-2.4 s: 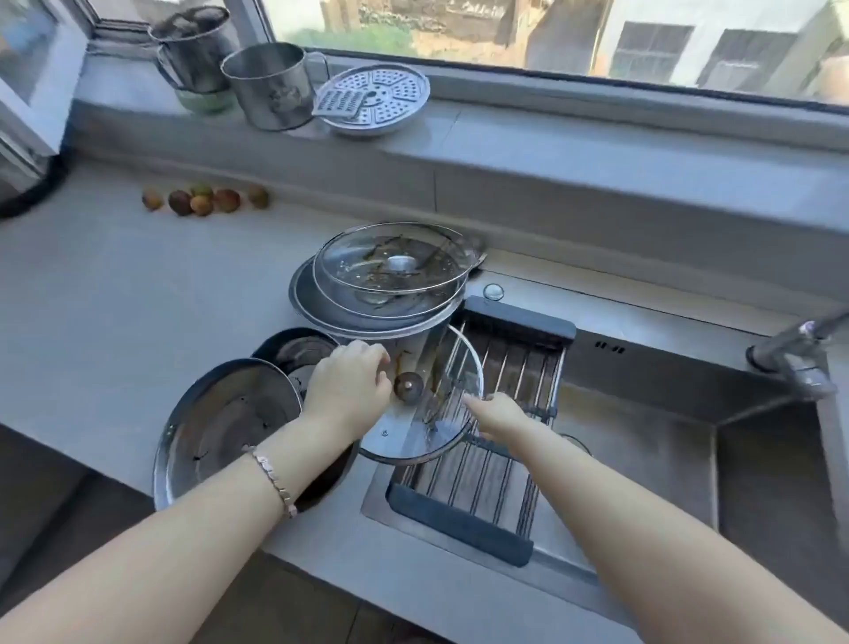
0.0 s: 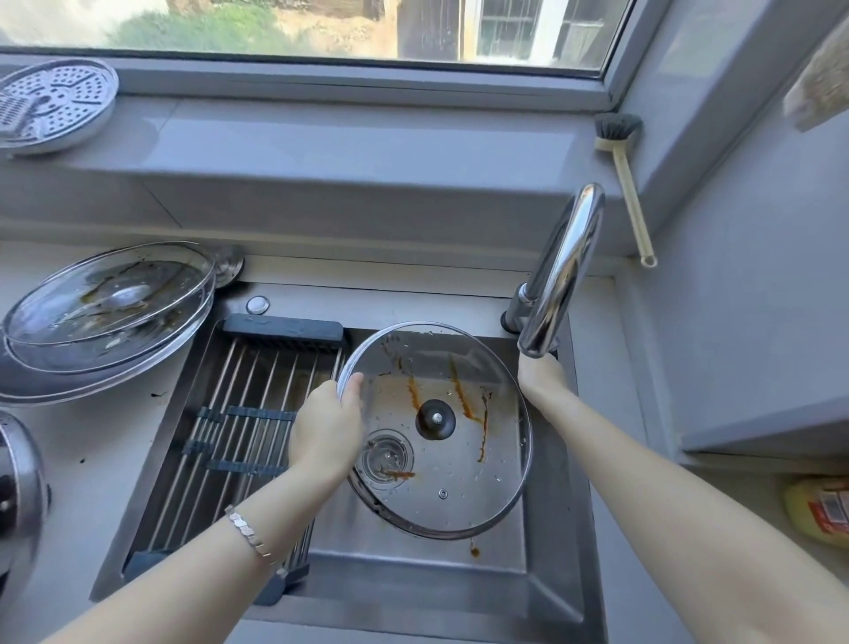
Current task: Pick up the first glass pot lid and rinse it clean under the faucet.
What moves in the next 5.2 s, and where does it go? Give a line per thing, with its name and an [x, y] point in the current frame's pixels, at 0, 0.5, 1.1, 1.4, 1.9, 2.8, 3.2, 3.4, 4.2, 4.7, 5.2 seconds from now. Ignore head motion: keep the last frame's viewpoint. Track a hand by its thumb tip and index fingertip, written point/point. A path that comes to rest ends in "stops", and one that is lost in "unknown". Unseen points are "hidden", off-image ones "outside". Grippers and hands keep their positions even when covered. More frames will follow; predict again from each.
glass pot lid with black knob: [435, 429] [428, 431] [409, 407] [402, 416] [420, 434] [409, 447] [389, 412] [388, 415] [362, 356] [345, 370] [359, 410]
curved chrome faucet spout: [564, 263] [564, 263] [521, 212] [522, 233] stops
left hand: [352, 365]/[354, 404] [341, 367]/[346, 403] [319, 345]/[325, 385] [308, 358]/[316, 396] [320, 378]/[327, 414] [310, 386]/[316, 428] [290, 381]/[301, 417] [293, 378]/[302, 415] [251, 352]/[277, 385] [231, 361]/[257, 398] [255, 373]/[275, 413]
right hand: [523, 353]/[522, 371] [534, 317]/[519, 345] [461, 206]/[454, 237] [414, 364]/[445, 340] [334, 442]/[353, 373] [378, 399]/[399, 342] [397, 404]/[459, 361] [356, 439]/[421, 376] [365, 509]/[348, 477] [303, 518]/[319, 448] [411, 456]/[425, 389]

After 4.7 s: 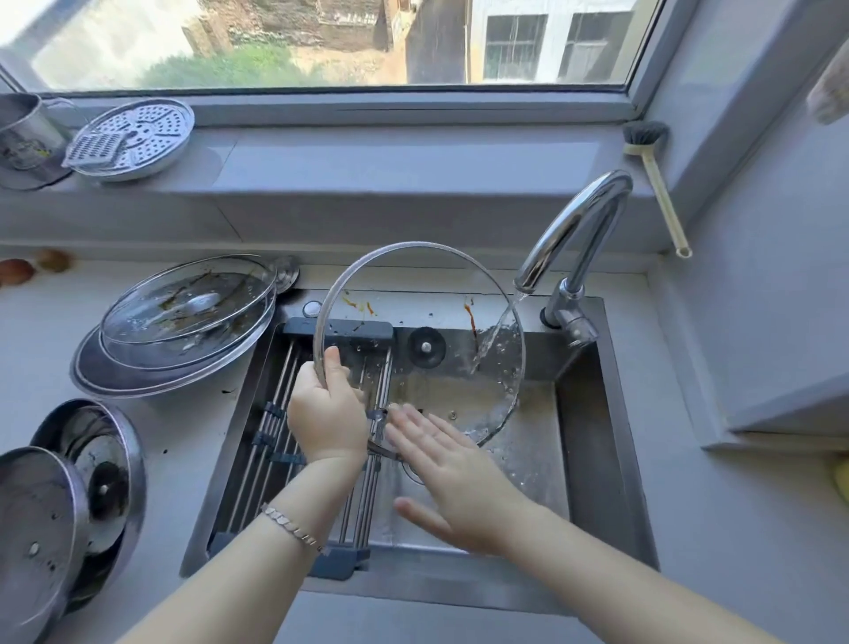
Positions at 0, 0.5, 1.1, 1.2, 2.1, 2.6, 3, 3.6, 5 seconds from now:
glass pot lid with black knob: [422, 349] [431, 388] [510, 459] [513, 456] [484, 394] [475, 413] [474, 412] [478, 394] [453, 403]
left hand: [326, 343]/[348, 374] [342, 355]/[358, 391] [538, 511]/[490, 434] [581, 530]/[530, 458] [423, 343]/[459, 362] [437, 361]/[464, 379] [451, 364]/[474, 380] [400, 346]/[434, 345] [368, 385]/[410, 389]
right hand: [391, 481]/[395, 424] [481, 427]/[484, 372] [562, 458]/[555, 445] [560, 444]/[561, 436] [431, 344]/[455, 297] [468, 329]/[487, 298] [501, 307]/[504, 324] [406, 373]/[405, 336] [494, 371]/[504, 340]

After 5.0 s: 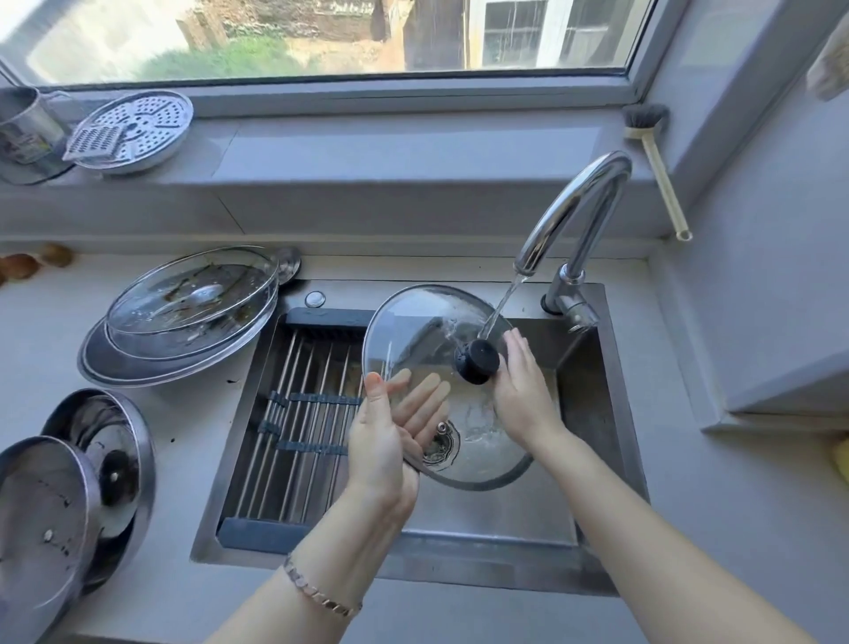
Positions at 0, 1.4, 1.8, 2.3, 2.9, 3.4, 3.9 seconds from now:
glass pot lid with black knob: [455, 385] [448, 379] [469, 368] [526, 385] [451, 408] [467, 426] [538, 412]
left hand: [371, 369]/[413, 372] [357, 338]/[399, 356] [379, 329]/[422, 350] [436, 383]/[459, 398] [368, 334]/[365, 384] [404, 357]/[415, 334] [432, 394]/[478, 429]
right hand: [495, 355]/[504, 326] [454, 352]/[463, 349] [546, 325]/[536, 337] [577, 330]/[586, 318] [504, 393]/[476, 415] [554, 403]/[525, 414] [571, 307]/[569, 337]

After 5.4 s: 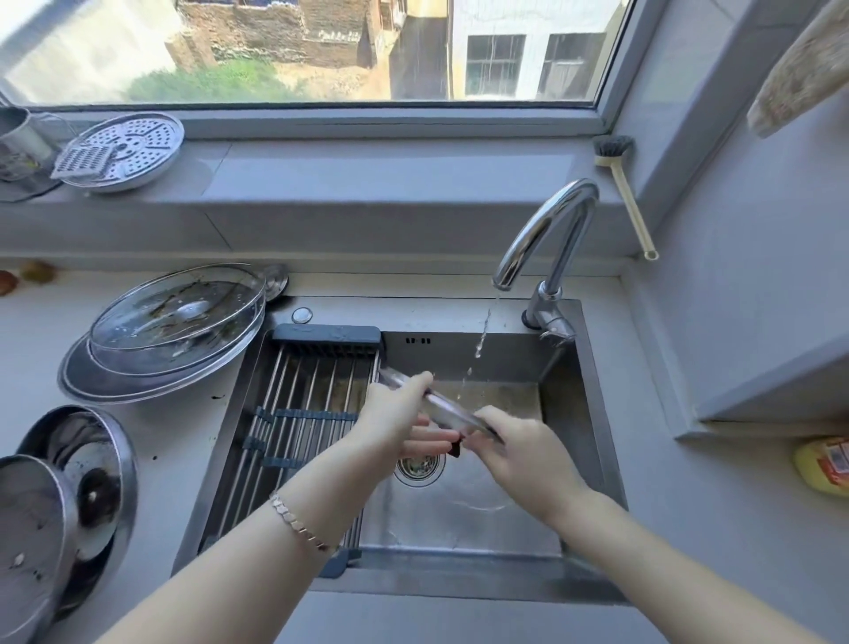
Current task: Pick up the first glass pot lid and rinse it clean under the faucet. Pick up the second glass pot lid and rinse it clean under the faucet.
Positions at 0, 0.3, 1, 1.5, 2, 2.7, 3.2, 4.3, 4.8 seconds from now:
glass pot lid with black knob: [442, 409] [484, 465] [429, 449] [335, 411] [339, 415] [330, 415] stops
glass pot lid with silver knob: [179, 305] [179, 305] [179, 305] [179, 305] [179, 305] [176, 305] [242, 283] [449, 390] [466, 389]
left hand: [429, 387]/[422, 396] [388, 440]/[376, 420] [304, 503]/[311, 474] [238, 468]/[250, 452] [240, 438]/[254, 425] [164, 339]/[175, 339] [172, 320]/[179, 313] [354, 343]/[380, 367] [372, 340]/[396, 365]
right hand: [462, 431]/[467, 434] [523, 430]/[522, 438] [474, 417]/[468, 425] [364, 387]/[370, 394] [369, 399]/[400, 400] [299, 379]/[299, 379] [393, 383]/[385, 383] [548, 335]/[544, 346] [552, 340]/[548, 357]

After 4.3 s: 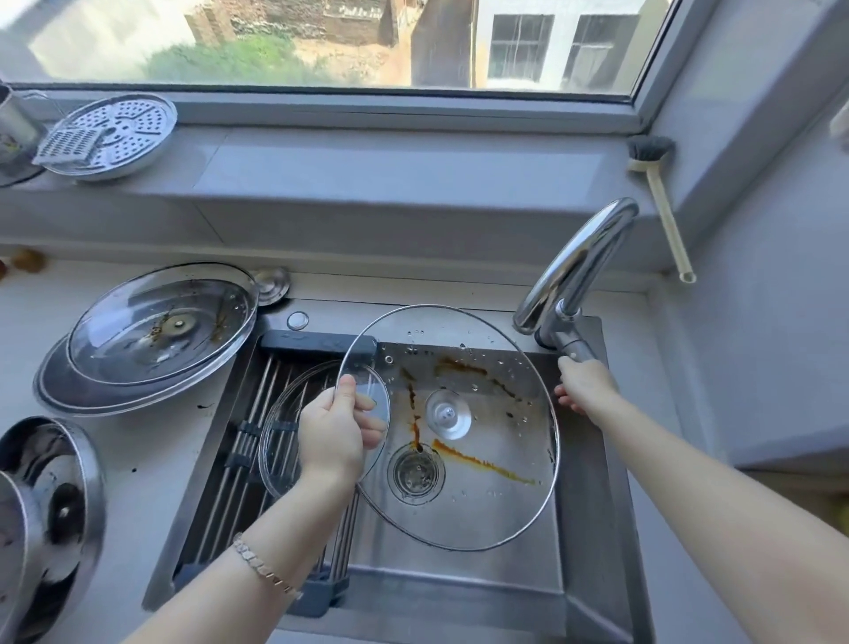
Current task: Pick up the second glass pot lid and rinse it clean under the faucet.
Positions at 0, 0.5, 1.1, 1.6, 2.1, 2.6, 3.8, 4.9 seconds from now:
glass pot lid with silver knob: [448, 425] [467, 426] [486, 441] [475, 443] [449, 432] [428, 408] [499, 466] [429, 392]
left hand: [342, 371]/[372, 399] [364, 369]/[389, 400] [372, 372]/[398, 411] [357, 381]/[387, 420] [332, 383]/[364, 419] [307, 374]/[342, 405] [368, 396]/[398, 441] [313, 369]/[351, 404]
right hand: [563, 362]/[558, 373] [568, 368]/[561, 384] [425, 412]/[454, 344] [451, 413]/[481, 345] [466, 479]/[480, 399] [428, 504]/[438, 429] [390, 436]/[402, 361] [470, 514]/[469, 447]

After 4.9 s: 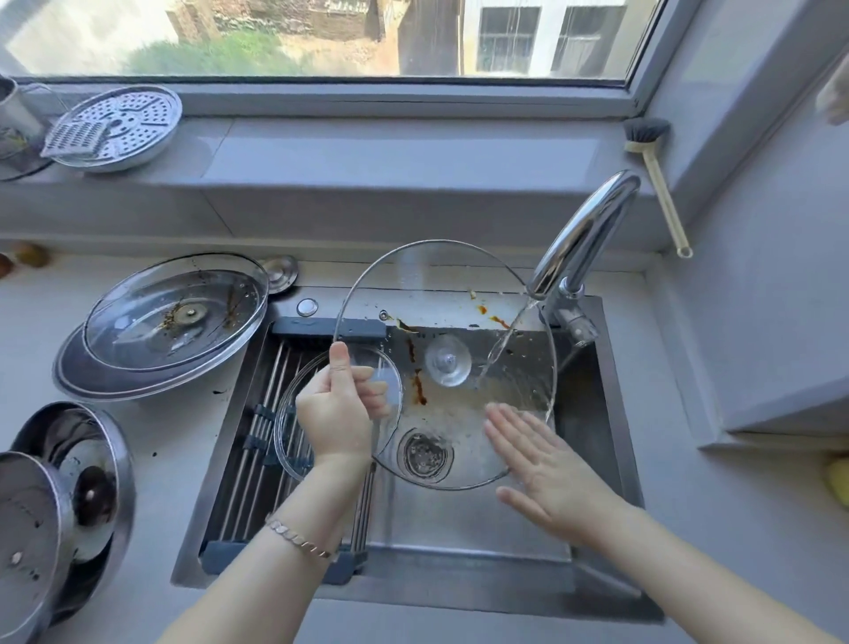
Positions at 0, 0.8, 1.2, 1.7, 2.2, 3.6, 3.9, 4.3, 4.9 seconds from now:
glass pot lid with silver knob: [446, 364] [505, 468] [496, 445] [498, 404] [498, 410] [458, 377] [453, 389] [466, 390] [502, 422]
left hand: [337, 342]/[374, 375] [516, 454]/[471, 413] [507, 401]/[516, 422] [427, 335]/[470, 366] [431, 343]/[470, 383] [349, 353]/[401, 366] [339, 368]/[391, 378] [351, 364]/[402, 375] [397, 367]/[442, 386]
right hand: [488, 477]/[483, 416] [540, 467]/[513, 467] [536, 395]/[503, 366] [443, 365]/[463, 310] [452, 322]/[489, 294] [448, 447]/[460, 382] [466, 448]/[468, 399] [464, 507]/[439, 454] [424, 434]/[409, 381]

